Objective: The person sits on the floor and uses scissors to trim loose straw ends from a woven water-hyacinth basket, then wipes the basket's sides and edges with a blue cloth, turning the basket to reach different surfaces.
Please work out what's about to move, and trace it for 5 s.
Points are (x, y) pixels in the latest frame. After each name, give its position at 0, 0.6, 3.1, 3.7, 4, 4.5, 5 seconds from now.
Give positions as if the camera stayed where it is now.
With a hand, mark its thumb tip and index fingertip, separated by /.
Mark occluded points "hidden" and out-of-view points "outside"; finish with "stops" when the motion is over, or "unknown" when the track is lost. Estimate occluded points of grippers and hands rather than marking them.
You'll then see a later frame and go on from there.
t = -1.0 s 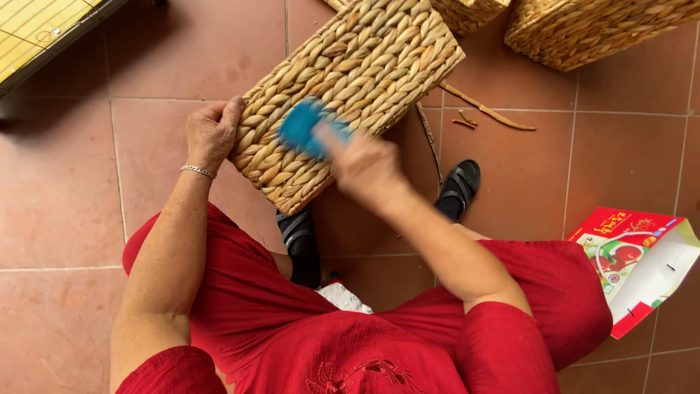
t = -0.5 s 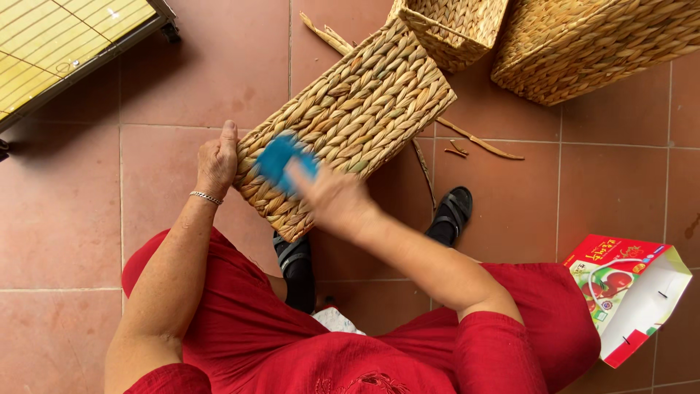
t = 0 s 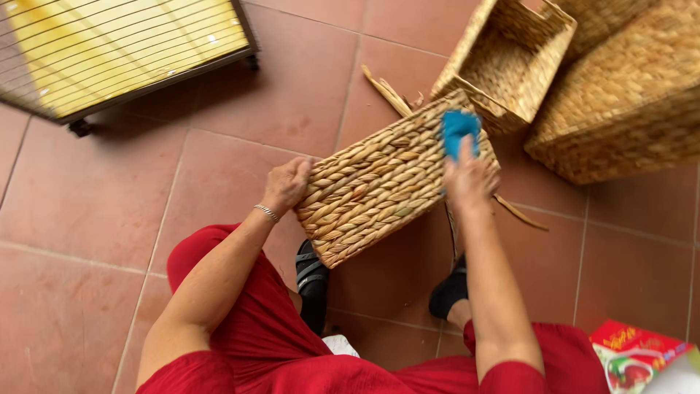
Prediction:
woven water-hyacinth basket: (394, 181) (386, 161) (378, 164) (386, 168) (400, 187) (397, 188) (387, 178)
blue cloth: (459, 131) (461, 147) (365, 196) (397, 146) (361, 180) (325, 232) (447, 161)
left hand: (308, 159)/(312, 160) (309, 141)/(308, 145) (294, 30)/(285, 10) (298, 156)/(297, 163) (310, 181)/(302, 190) (305, 176)/(304, 190) (302, 164)/(298, 174)
right hand: (451, 161)/(466, 132) (455, 166)/(470, 137) (373, 226)/(372, 191) (421, 182)/(415, 158) (400, 201)/(387, 180) (359, 246)/(345, 220) (440, 195)/(456, 169)

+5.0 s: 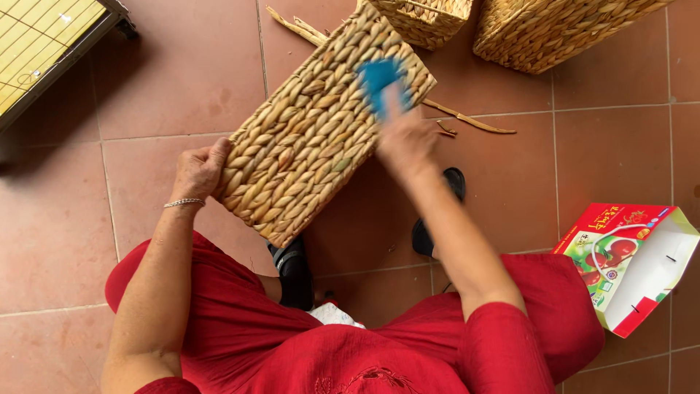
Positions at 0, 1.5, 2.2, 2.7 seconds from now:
woven water-hyacinth basket: (323, 126) (366, 139) (369, 168) (365, 173)
blue cloth: (382, 85) (473, 49) (279, 192) (395, 113)
left hand: (227, 141)/(231, 152) (236, 187)/(263, 187) (251, 187)/(255, 181) (252, 194)/(276, 187)
right hand: (386, 126)/(394, 92) (467, 36)/(490, 10) (313, 194)/(299, 179) (391, 147)/(397, 134)

